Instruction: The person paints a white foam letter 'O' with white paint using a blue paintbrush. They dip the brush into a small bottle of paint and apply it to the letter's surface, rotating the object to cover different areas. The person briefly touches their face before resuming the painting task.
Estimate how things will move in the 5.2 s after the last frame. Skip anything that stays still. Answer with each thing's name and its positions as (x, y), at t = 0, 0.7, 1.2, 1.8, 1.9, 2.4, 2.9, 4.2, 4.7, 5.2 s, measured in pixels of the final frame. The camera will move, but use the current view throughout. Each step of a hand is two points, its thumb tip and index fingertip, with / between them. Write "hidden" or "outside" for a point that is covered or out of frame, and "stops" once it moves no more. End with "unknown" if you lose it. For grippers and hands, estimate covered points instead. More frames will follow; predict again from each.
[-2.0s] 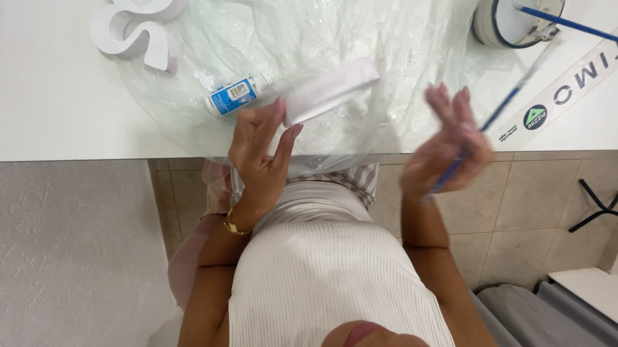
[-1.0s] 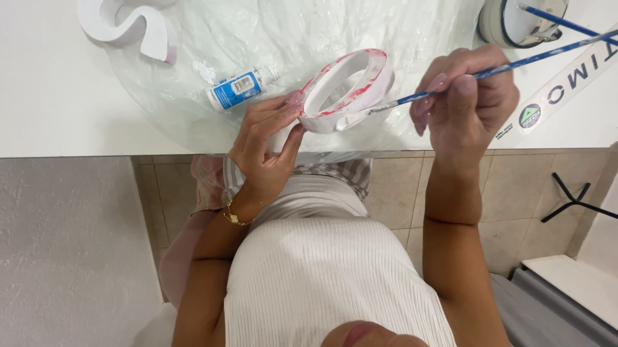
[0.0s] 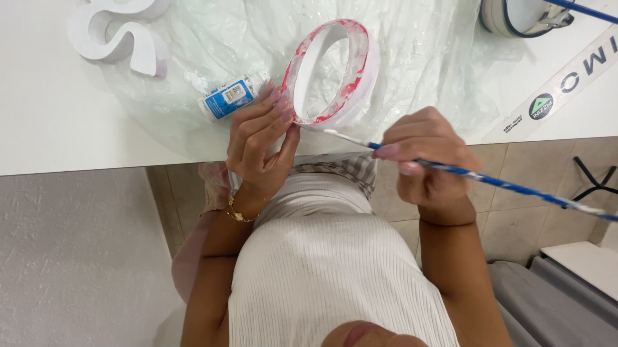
blue paintbrush: (459, 172) (452, 177) (429, 215) (377, 215) (411, 203) (412, 206) (485, 112) (446, 153) (474, 101) (497, 79)
right hand: (408, 162)/(390, 151) (399, 165)/(377, 157) (392, 174)/(378, 163) (353, 196)/(343, 182) (378, 191)/(367, 174) (382, 193)/(363, 177) (439, 113)/(410, 117) (443, 134)/(408, 126) (459, 88)/(432, 94) (482, 68)/(460, 72)

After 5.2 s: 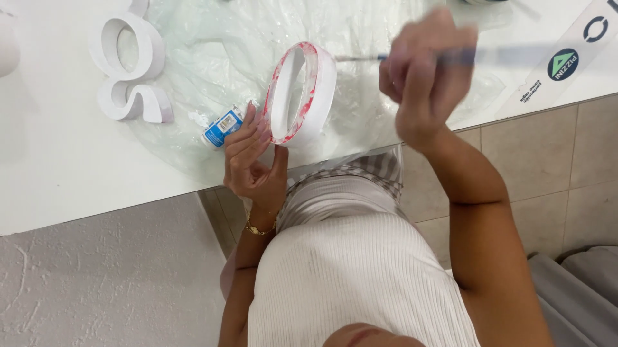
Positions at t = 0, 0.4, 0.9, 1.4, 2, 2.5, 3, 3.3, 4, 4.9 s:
white foam letter O: (300, 93) (298, 89) (298, 88) (293, 88) (293, 86) (295, 86) (296, 85) (310, 97) (310, 112) (306, 119)
blue paintbrush: (454, 56) (424, 176) (439, 151) (428, 151) (370, 209) (364, 213) (432, 173) (458, 144) (448, 43) (407, 46)
left hand: (289, 133)/(268, 137) (290, 131)/(272, 136) (294, 133)/(283, 137) (296, 135)/(288, 141) (298, 134)/(290, 139) (297, 133)/(290, 137) (294, 132)/(286, 136) (289, 134)/(276, 137) (277, 135)/(265, 140) (277, 136)/(266, 143)
right hand: (434, 49)/(415, 57) (382, 168)/(368, 164) (393, 135)/(373, 134) (396, 136)/(377, 126) (331, 179)/(331, 186) (341, 202)/(332, 196) (353, 172)/(347, 172) (409, 141)/(384, 142) (471, 30)/(437, 44) (399, 43)/(387, 61)

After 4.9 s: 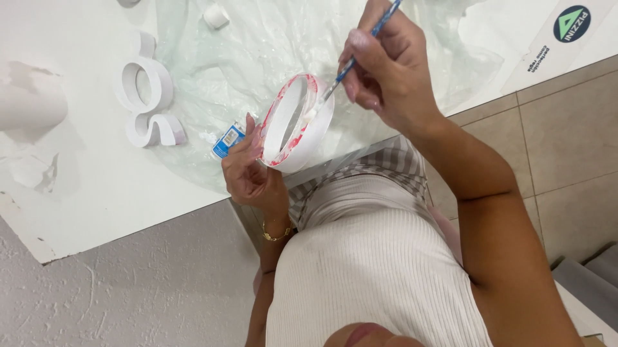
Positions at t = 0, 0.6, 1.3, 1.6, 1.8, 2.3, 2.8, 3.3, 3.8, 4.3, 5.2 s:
white foam letter O: (296, 123) (293, 122) (291, 116) (291, 115) (291, 117) (290, 126) (290, 112) (286, 107) (282, 99) (285, 103) (279, 130)
blue paintbrush: (367, 39) (401, 33) (446, 82) (459, 117) (448, 129) (435, 41) (446, 155) (413, 164) (367, 210) (418, 164) (411, 50)
left hand: (273, 143)/(260, 150) (269, 144)/(258, 152) (276, 144)/(257, 152) (275, 147)/(255, 154) (274, 148)/(255, 154) (271, 151)/(255, 152) (272, 146)/(256, 152) (271, 147)/(256, 151) (275, 142)/(265, 143) (274, 145)/(262, 145) (269, 139)/(252, 141)
right hand: (355, 37)/(353, 56) (389, 30)/(371, 54) (400, 88)/(387, 85) (387, 119)/(379, 114) (385, 142)/(373, 139) (413, 38)/(401, 53) (367, 151)/(371, 156) (358, 154)/(352, 143) (339, 177)/(337, 168) (370, 153)/(360, 144) (422, 30)/(406, 45)

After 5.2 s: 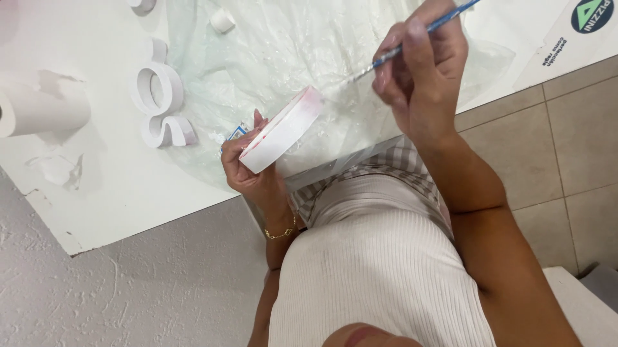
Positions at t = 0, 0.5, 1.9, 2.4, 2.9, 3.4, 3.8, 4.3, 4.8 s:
white foam letter O: (281, 129) (281, 124) (301, 65) (301, 65) (301, 65) (301, 65) (307, 68) (273, 114) (214, 64)
blue paintbrush: (406, 45) (418, 59) (347, 93) (331, 104) (384, 58) (445, 63) (463, 61) (466, 62) (358, 137)
small paint bottle with blue label: (237, 136) (237, 136) (214, 155) (224, 150) (224, 137) (234, 143) stops
left hand: (272, 138)/(254, 140) (280, 146)/(252, 124) (245, 154)/(205, 140) (252, 150)/(210, 142) (248, 139)/(212, 133) (299, 99)/(250, 81) (299, 91)/(237, 75) (252, 133)/(215, 108) (208, 98)/(212, 71)
right hand: (414, 25)/(400, 41) (412, 60)/(395, 71) (340, 91)/(334, 91) (316, 109)/(308, 111) (395, 42)/(382, 56) (459, 74)/(441, 66) (478, 70)/(459, 66) (501, 62)/(475, 62) (334, 138)/(312, 123)

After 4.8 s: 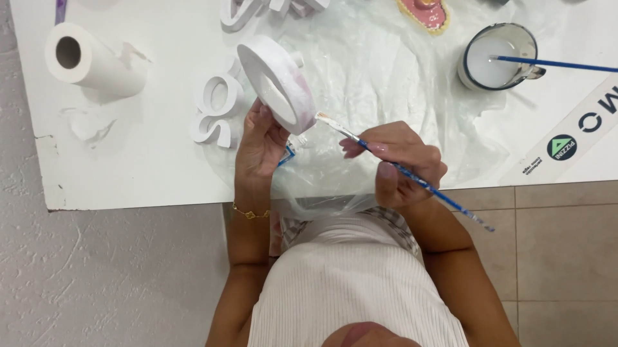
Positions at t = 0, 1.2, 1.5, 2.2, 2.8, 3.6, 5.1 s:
white foam letter O: (276, 84) (268, 87) (271, 90) (276, 93) (283, 96) (280, 105) (280, 115)
blue paintbrush: (401, 169) (369, 166) (373, 174) (377, 171) (394, 156) (446, 167) (441, 191)
left hand: (263, 108)/(272, 88) (261, 109)/(273, 93) (261, 113)/(271, 97) (267, 114)/(274, 96) (271, 116)/(276, 95) (271, 119)/(274, 100) (270, 131)/(268, 109)
right hand: (382, 164)/(368, 149) (348, 163)/(330, 145) (350, 167)/(332, 150) (352, 140)/(336, 136) (353, 119)/(336, 119) (399, 132)/(381, 134) (398, 173)/(381, 168)

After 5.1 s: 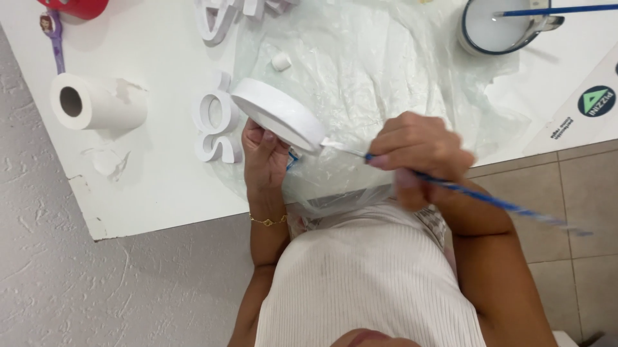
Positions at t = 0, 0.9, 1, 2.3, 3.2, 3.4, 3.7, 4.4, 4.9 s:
white foam letter O: (278, 116) (294, 122) (293, 122) (255, 100) (262, 101) (255, 98) (253, 101) (254, 100) (265, 100)
blue paintbrush: (444, 183) (469, 159) (471, 165) (387, 190) (402, 172) (376, 194) (422, 169) (395, 184) (387, 155)
left hand: (270, 134)/(265, 112) (285, 135)/(273, 111) (284, 135)/(271, 111) (257, 133)/(260, 107) (265, 136)/(265, 112) (260, 135)/(259, 113) (258, 138)/(256, 114) (262, 141)/(266, 119) (267, 140)/(271, 119)
right hand: (394, 170)/(377, 166) (418, 133)/(396, 132) (426, 144)/(405, 141) (368, 185)/(348, 166) (365, 154)/(347, 149) (352, 181)/(343, 166) (367, 143)/(349, 145) (353, 153)/(363, 168) (338, 129)/(330, 130)

